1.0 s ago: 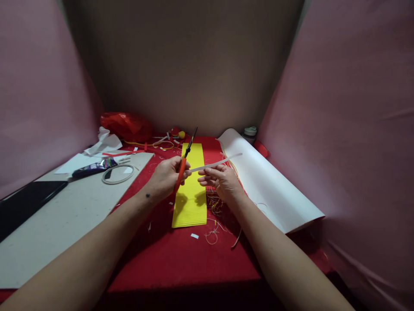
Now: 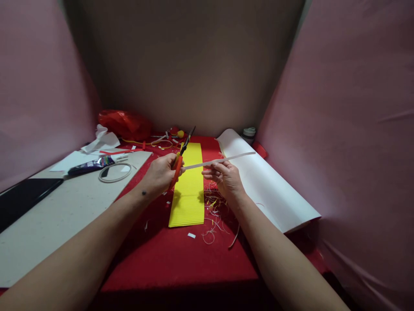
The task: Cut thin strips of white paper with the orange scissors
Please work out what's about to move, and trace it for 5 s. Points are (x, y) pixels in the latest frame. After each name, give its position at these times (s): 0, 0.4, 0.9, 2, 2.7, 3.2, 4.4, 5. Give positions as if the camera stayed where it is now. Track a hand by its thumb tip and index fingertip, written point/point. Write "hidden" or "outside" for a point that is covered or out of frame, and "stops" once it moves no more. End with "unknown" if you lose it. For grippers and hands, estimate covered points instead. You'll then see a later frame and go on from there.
orange-handled scissors: (182, 154) (186, 169) (190, 171) (191, 176) (192, 176) (192, 178) (190, 164) (195, 173)
long white paper strip: (216, 161) (219, 160) (228, 159) (220, 160) (218, 162) (214, 164) (214, 164) (220, 161)
left hand: (185, 169)/(182, 168) (178, 174)/(177, 173) (183, 179)/(177, 178) (179, 184)/(179, 186) (178, 186)/(178, 189) (178, 187)/(179, 189) (187, 174)/(182, 178) (182, 177)/(182, 177)
right hand: (212, 163)/(213, 164) (211, 164)/(213, 164) (214, 162)/(216, 163) (209, 166)/(210, 167) (210, 167)/(211, 166) (206, 169)/(206, 169) (206, 167)/(207, 169) (210, 167)/(210, 165)

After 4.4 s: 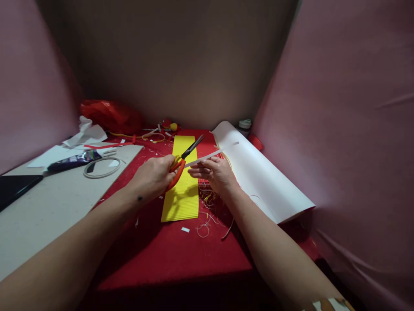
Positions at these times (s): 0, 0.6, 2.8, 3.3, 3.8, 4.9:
orange-handled scissors: (182, 157) (188, 166) (176, 153) (176, 153) (174, 150) (165, 145)
long white paper strip: (208, 156) (214, 154) (207, 156) (207, 156) (205, 157) (216, 154)
left hand: (179, 167)/(174, 172) (174, 171)/(173, 171) (178, 170)/(176, 165) (182, 170)/(179, 165) (182, 170)/(177, 163) (172, 165)/(171, 158)
right hand: (200, 160)/(200, 162) (203, 160)/(203, 158) (211, 156)/(207, 158) (208, 157)/(206, 157) (206, 159)/(205, 159) (227, 153)/(230, 152)

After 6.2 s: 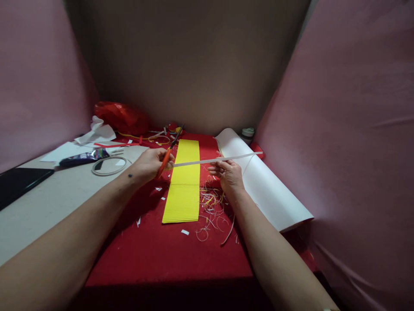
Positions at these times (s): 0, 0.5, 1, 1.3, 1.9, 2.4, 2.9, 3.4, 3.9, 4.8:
orange-handled scissors: (170, 149) (173, 151) (158, 146) (150, 140) (138, 132) (137, 131) (155, 137) (170, 142) (184, 153) (193, 173)
long white paper strip: (217, 160) (214, 161) (216, 157) (217, 156) (207, 156) (205, 140) (233, 116) (177, 189) (203, 167) (212, 163)
left hand: (176, 167)/(173, 162) (179, 169)/(176, 163) (172, 158)/(171, 155) (171, 148)/(165, 145) (161, 141)/(158, 136) (159, 136)/(155, 134) (172, 146)/(168, 144) (175, 162)/(173, 156) (186, 170)/(182, 170) (190, 179)/(181, 182)
right hand: (218, 162)/(218, 161) (218, 161)/(219, 160) (224, 158)/(221, 161) (222, 159)/(219, 161) (211, 151)/(208, 151) (204, 138)/(203, 143) (244, 102)/(242, 99) (208, 162)/(210, 163) (216, 163)/(219, 163) (213, 164)/(217, 164)

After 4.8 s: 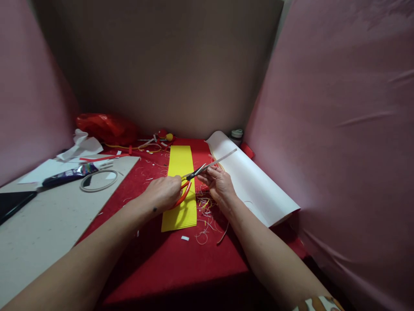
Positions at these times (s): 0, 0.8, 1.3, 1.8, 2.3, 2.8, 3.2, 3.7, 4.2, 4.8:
orange-handled scissors: (188, 179) (188, 180) (189, 180) (189, 180) (189, 180) (180, 161) (178, 161) (180, 161) (172, 159) (168, 159)
left hand: (185, 186)/(177, 189) (181, 188)/(178, 191) (181, 188)/(179, 188) (180, 190)/(179, 189) (182, 190)/(181, 193) (179, 175)/(181, 172) (182, 178)/(179, 175) (185, 179)/(181, 175) (175, 178)/(173, 174) (171, 176)/(171, 174)
right hand: (207, 168)/(211, 168) (206, 169)/(211, 169) (204, 171)/(206, 170) (201, 173)/(202, 171) (198, 175)/(199, 173) (205, 169)/(205, 170) (211, 166)/(212, 166) (200, 172)/(200, 173) (208, 166)/(208, 167) (212, 163)/(214, 165)

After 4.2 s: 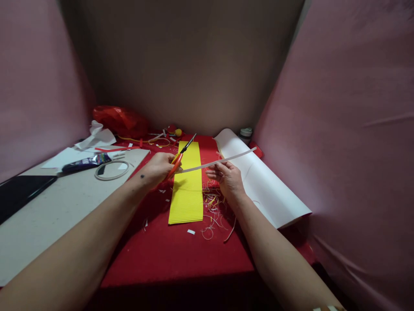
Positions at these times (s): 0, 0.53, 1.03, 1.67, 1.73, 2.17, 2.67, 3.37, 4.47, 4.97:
orange-handled scissors: (181, 153) (178, 153) (176, 152) (173, 150) (173, 150) (167, 148) (177, 147) (192, 157) (159, 133) (192, 163)
long white paper strip: (215, 162) (220, 161) (220, 161) (218, 161) (219, 161) (221, 160) (219, 162) (213, 166) (224, 150) (219, 158)
right hand: (216, 162)/(216, 164) (220, 159)/(222, 162) (220, 160)/(222, 162) (224, 161)/(226, 161) (224, 161)/(227, 161) (227, 160)/(231, 160) (223, 162)/(227, 162) (204, 170)/(201, 173) (225, 148)/(229, 149) (212, 163)/(215, 164)

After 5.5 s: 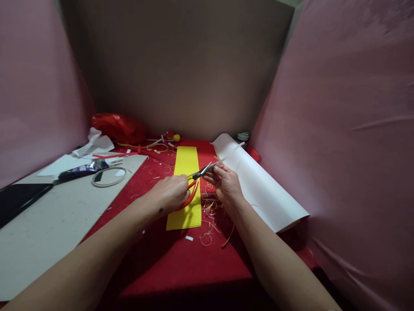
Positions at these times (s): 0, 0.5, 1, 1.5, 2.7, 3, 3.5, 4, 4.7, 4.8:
orange-handled scissors: (193, 178) (193, 178) (194, 177) (194, 177) (195, 179) (195, 180) (191, 164) (186, 163) (192, 177) (192, 177)
long white paper strip: (215, 163) (218, 163) (217, 164) (215, 163) (210, 168) (210, 168) (207, 169) (217, 164) stops
right hand: (212, 166)/(214, 166) (212, 167)/(215, 167) (212, 167)/(216, 168) (209, 170)/(210, 169) (206, 172)/(207, 171) (205, 173)/(206, 171) (208, 170)/(209, 171) (215, 166)/(218, 167) (214, 169)/(216, 168) (214, 169)/(217, 168)

